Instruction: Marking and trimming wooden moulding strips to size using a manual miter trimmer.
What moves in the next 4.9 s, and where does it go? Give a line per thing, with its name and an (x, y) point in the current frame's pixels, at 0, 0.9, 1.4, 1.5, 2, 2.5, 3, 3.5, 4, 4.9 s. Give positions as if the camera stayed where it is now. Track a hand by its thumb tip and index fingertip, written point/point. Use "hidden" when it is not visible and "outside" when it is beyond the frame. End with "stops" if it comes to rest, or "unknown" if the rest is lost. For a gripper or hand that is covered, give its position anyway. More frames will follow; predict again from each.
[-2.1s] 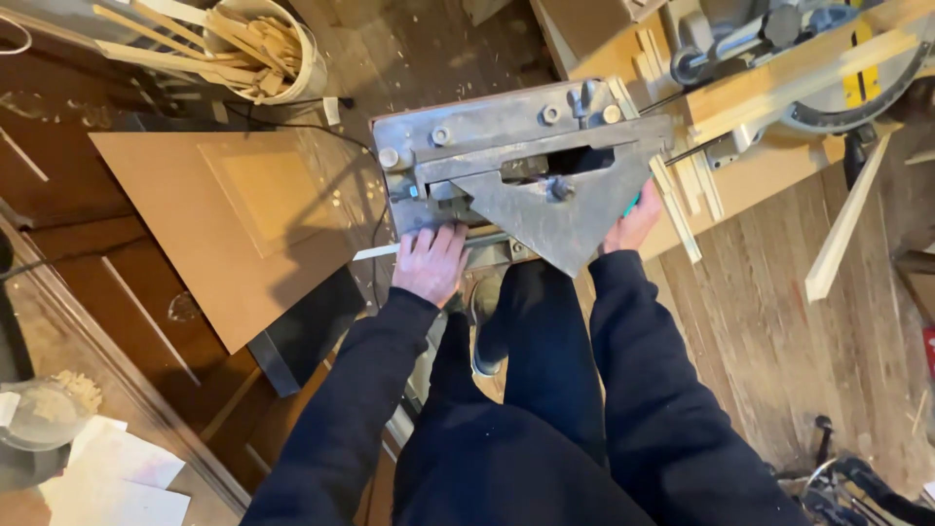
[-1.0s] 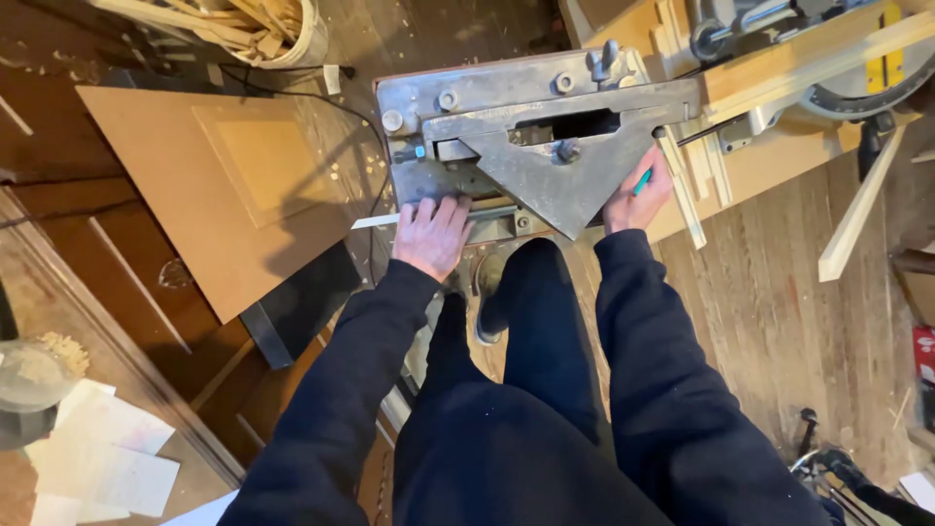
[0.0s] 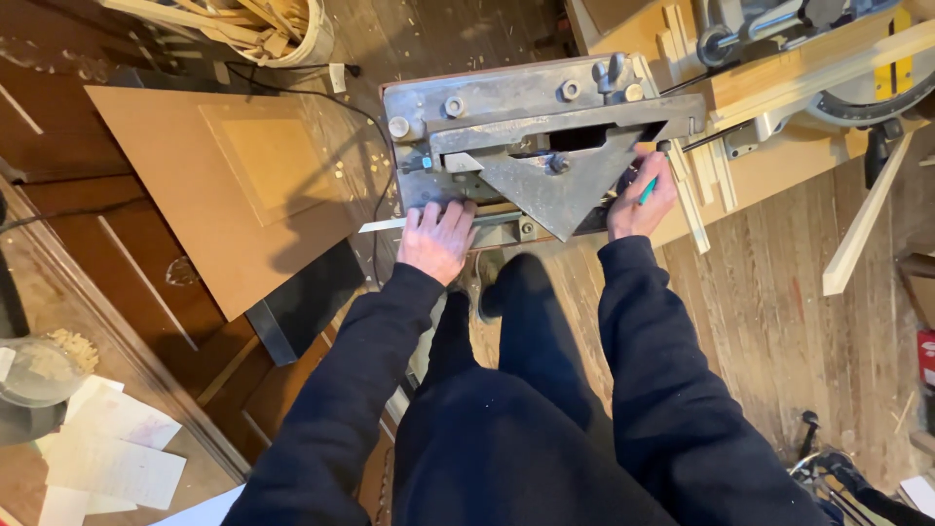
right hand: (656, 153)/(638, 167) (619, 165)/(638, 150) (621, 167)/(637, 152) (621, 168)/(638, 152) (622, 168)/(639, 153) (623, 165)/(632, 154) (631, 159)/(632, 150) (655, 153)/(635, 166) (652, 149)/(638, 158) (627, 159)/(634, 150)

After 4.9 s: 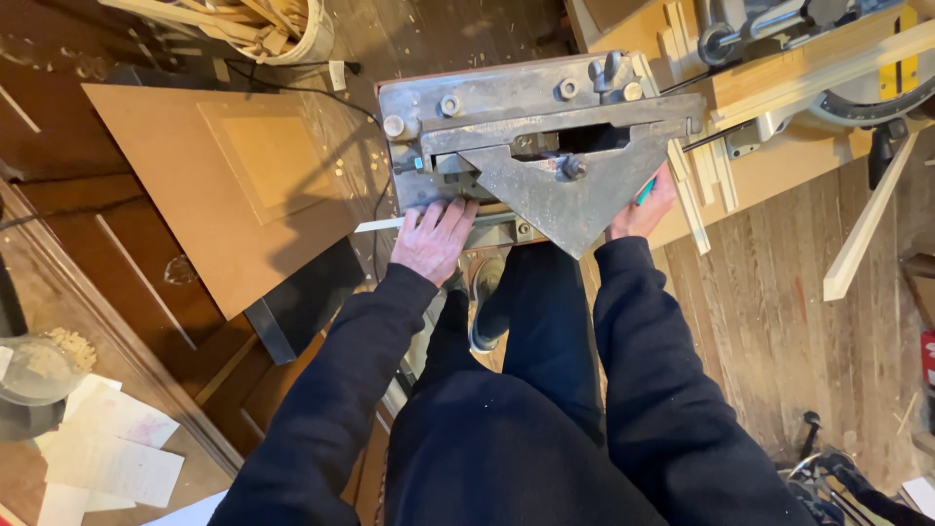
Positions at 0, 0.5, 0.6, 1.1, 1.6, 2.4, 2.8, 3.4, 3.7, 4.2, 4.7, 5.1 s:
teal pencil: (644, 191) (649, 189) (647, 192) (647, 191) (647, 190) (647, 192) (649, 201) (637, 186) (640, 178) (660, 252) (623, 449) (627, 475)
short wooden moulding strip: (431, 218) (431, 214) (430, 215) (430, 215) (431, 215) (430, 215) (432, 222) (431, 221) (419, 218) (378, 296) (377, 452) (393, 475)
left hand: (457, 232)/(471, 194) (457, 230)/(473, 195) (458, 231)/(473, 195) (458, 232)/(472, 197) (460, 227)/(471, 196) (463, 225)/(471, 197) (466, 228)/(471, 199) (471, 228)/(471, 199) (457, 225)/(453, 197) (400, 324)/(425, 299) (441, 468)/(484, 456) (469, 500)/(509, 481)
right hand: (632, 159)/(639, 150) (629, 164)/(642, 151) (632, 163)/(641, 151) (625, 165)/(636, 154) (625, 165)/(639, 153) (630, 163)/(638, 153) (659, 155)/(636, 152) (651, 151)/(632, 149) (645, 147)/(632, 145) (631, 226)/(641, 211) (535, 444)/(546, 429) (555, 456)/(560, 454)

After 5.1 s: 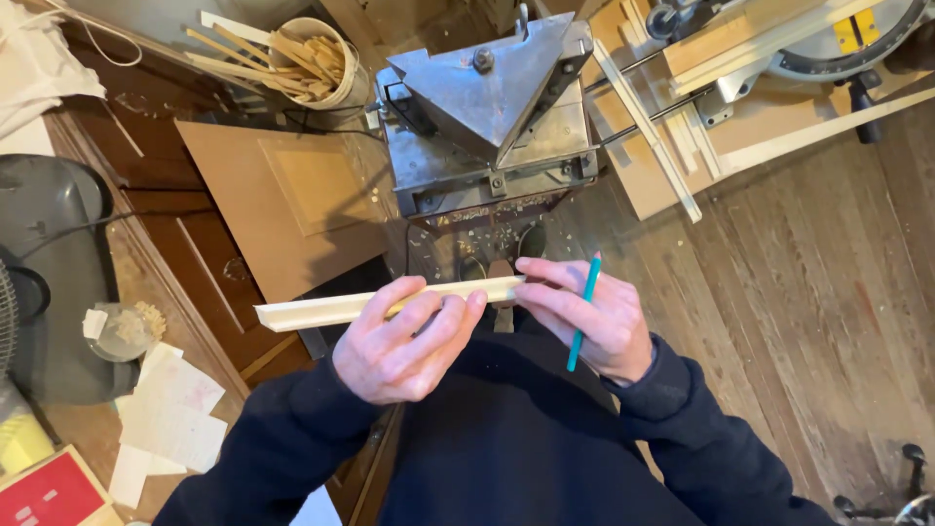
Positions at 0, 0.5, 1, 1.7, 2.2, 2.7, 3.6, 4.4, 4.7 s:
teal pencil: (583, 313) (597, 307) (611, 224) (654, 217) (591, 297) (611, 307) (611, 109) (607, 150) (620, 155)
short wooden moulding strip: (392, 302) (395, 301) (380, 311) (417, 333) (495, 280) (490, 233) (563, 57) (472, 80) (471, 80)
short wooden moulding strip: (646, 130) (646, 130) (646, 130) (631, 153) (531, 305) (554, 251) (583, 38) (500, 47) (501, 42)
left hand: (451, 327)/(476, 297) (457, 327)/(479, 297) (431, 320)/(439, 300) (420, 312)/(418, 287) (490, 255)/(507, 221) (512, 212)/(519, 173) (542, 81)/(549, 10) (479, 75)/(495, 21) (481, 93)/(503, 38)
right hand: (527, 311)/(523, 292) (533, 307)/(541, 290) (584, 200)/(575, 200) (631, 196)/(651, 198) (559, 284)/(538, 254) (556, 282)/(555, 240) (538, 123)/(552, 84) (515, 149)/(528, 109) (535, 154)/(554, 114)

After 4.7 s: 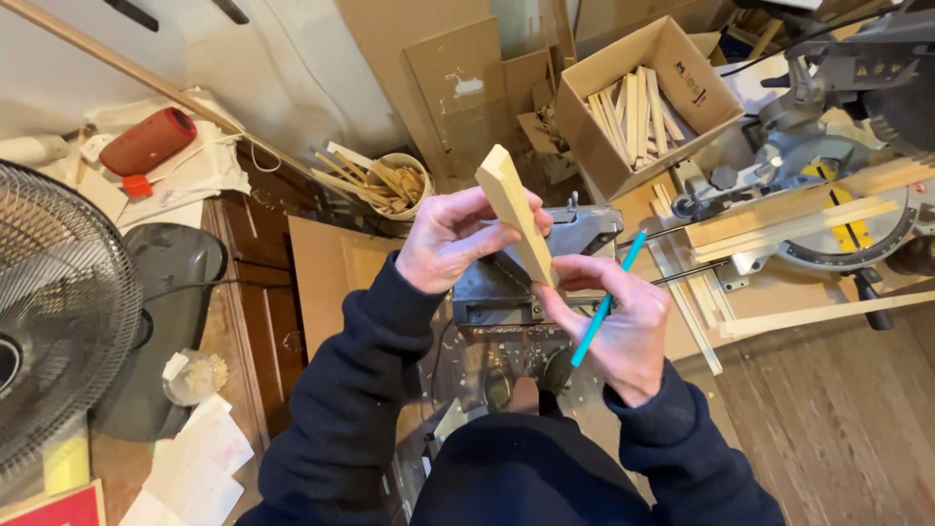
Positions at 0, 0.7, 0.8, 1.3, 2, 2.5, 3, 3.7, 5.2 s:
teal pencil: (609, 297) (712, 128) (736, 114) (835, 432) (840, 496) (873, 427) (859, 373) (785, 420) (766, 495)
short wooden moulding strip: (513, 219) (625, 135) (637, 126) stops
short wooden moulding strip: (523, 216) (678, 104) (702, 95) (803, 346) (841, 423) (846, 380) (835, 372) (757, 451) (672, 501)
long wooden moulding strip: (825, 313) (825, 313) (825, 313) (825, 313) (866, 328) (884, 328) (836, 314) (759, 404) (627, 450)
left hand: (511, 238)/(531, 207) (405, 359)/(409, 328) (429, 365)/(433, 333) (654, 396)/(663, 361) (737, 373)/(740, 347) (753, 370)/(759, 358) (740, 376)/(717, 317) (662, 403)/(642, 393) (511, 411)/(531, 397)
right hand: (546, 285)/(562, 259) (677, 137)/(686, 139) (694, 130)/(703, 130) (764, 415)/(776, 390) (779, 477)/(798, 452) (816, 418)/(832, 393) (805, 369)/(832, 356) (776, 411)/(755, 390) (700, 464)/(700, 445)

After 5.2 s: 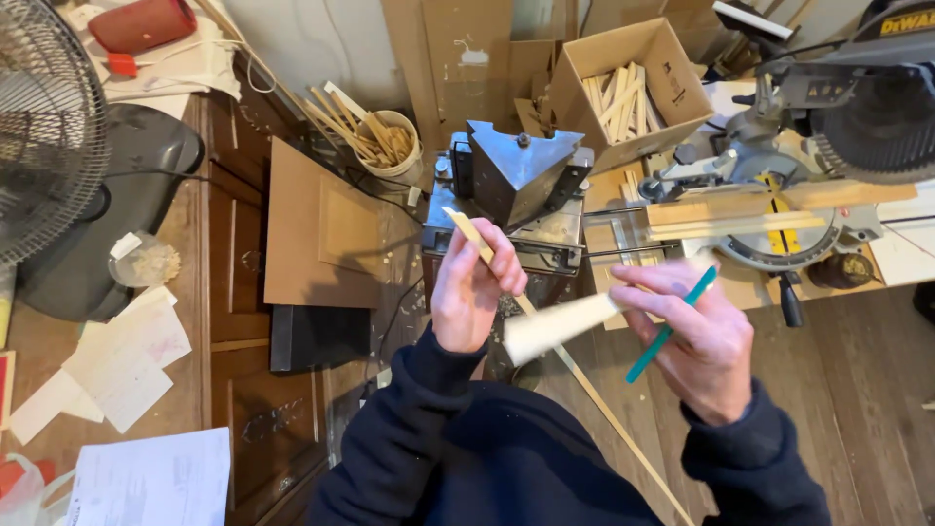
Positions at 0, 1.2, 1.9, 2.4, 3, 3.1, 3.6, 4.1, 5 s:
teal pencil: (672, 324) (594, 341) (568, 344) (558, 363) (560, 375) (558, 375) (498, 308) (506, 285) (505, 272)
short wooden moulding strip: (592, 313) (532, 277) (505, 287) (484, 305) (479, 319) (475, 321) (444, 314) (450, 296) (466, 353)
long wooden moulding strip: (562, 355) (501, 261) (513, 284) (492, 303) (489, 319) (484, 319) (515, 370) (523, 361) (537, 389)
left hand: (466, 241)/(486, 237) (503, 236)/(521, 224) (462, 252)/(489, 249) (442, 267)/(472, 274) (483, 314)/(474, 285) (477, 316)/(471, 287) (469, 343)/(487, 307) (471, 329)/(489, 301) (447, 384)/(489, 354)
right hand: (622, 305)/(625, 280) (543, 326)/(557, 293) (519, 322)/(533, 300) (509, 338)/(521, 317) (514, 343)/(525, 331) (510, 356)/(530, 336) (440, 333)/(426, 276) (439, 312)/(451, 255) (453, 333)/(428, 299)

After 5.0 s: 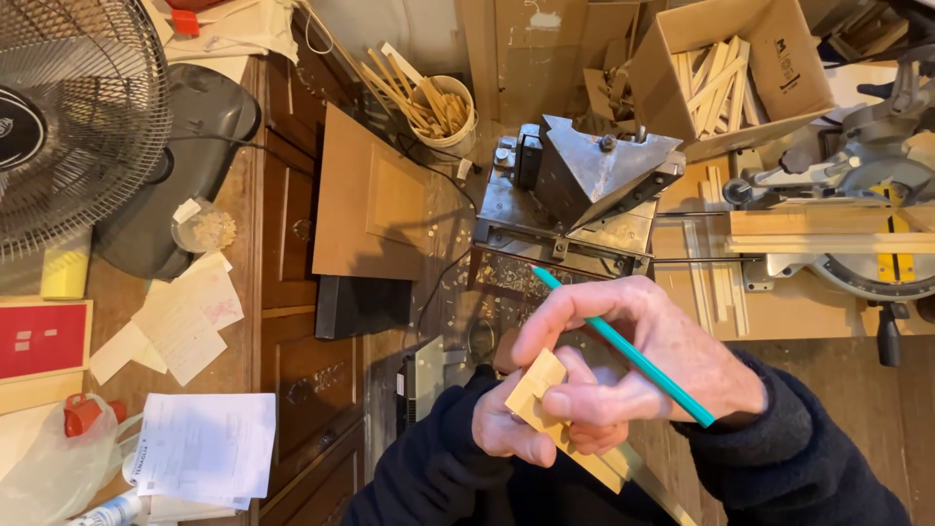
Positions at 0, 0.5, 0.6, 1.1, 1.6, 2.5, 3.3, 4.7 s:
teal pencil: (622, 346) (621, 346) (621, 342) (660, 408) (719, 435) (730, 448) (741, 493) (694, 465)
short wooden moulding strip: (562, 427) (569, 425) (567, 420) (550, 385) (571, 390) (616, 366) (594, 341) (587, 329)
long wooden moulding strip: (625, 460) (631, 458) (632, 455) (640, 448) (676, 499) (735, 445) (718, 434) (704, 428)
left hand: (537, 459)/(579, 420) (551, 458)/(579, 408) (550, 458)/(579, 407) (563, 444)/(583, 403) (590, 429)/(612, 380) (640, 366)/(628, 330) (674, 396)/(667, 357) (653, 381)/(644, 344)
right hand: (555, 410)/(525, 361) (559, 398)/(539, 365) (558, 401)/(540, 366) (569, 416)/(562, 360) (625, 413)/(615, 376) (657, 449)/(670, 402) (741, 473)/(693, 417) (668, 441)/(671, 422)

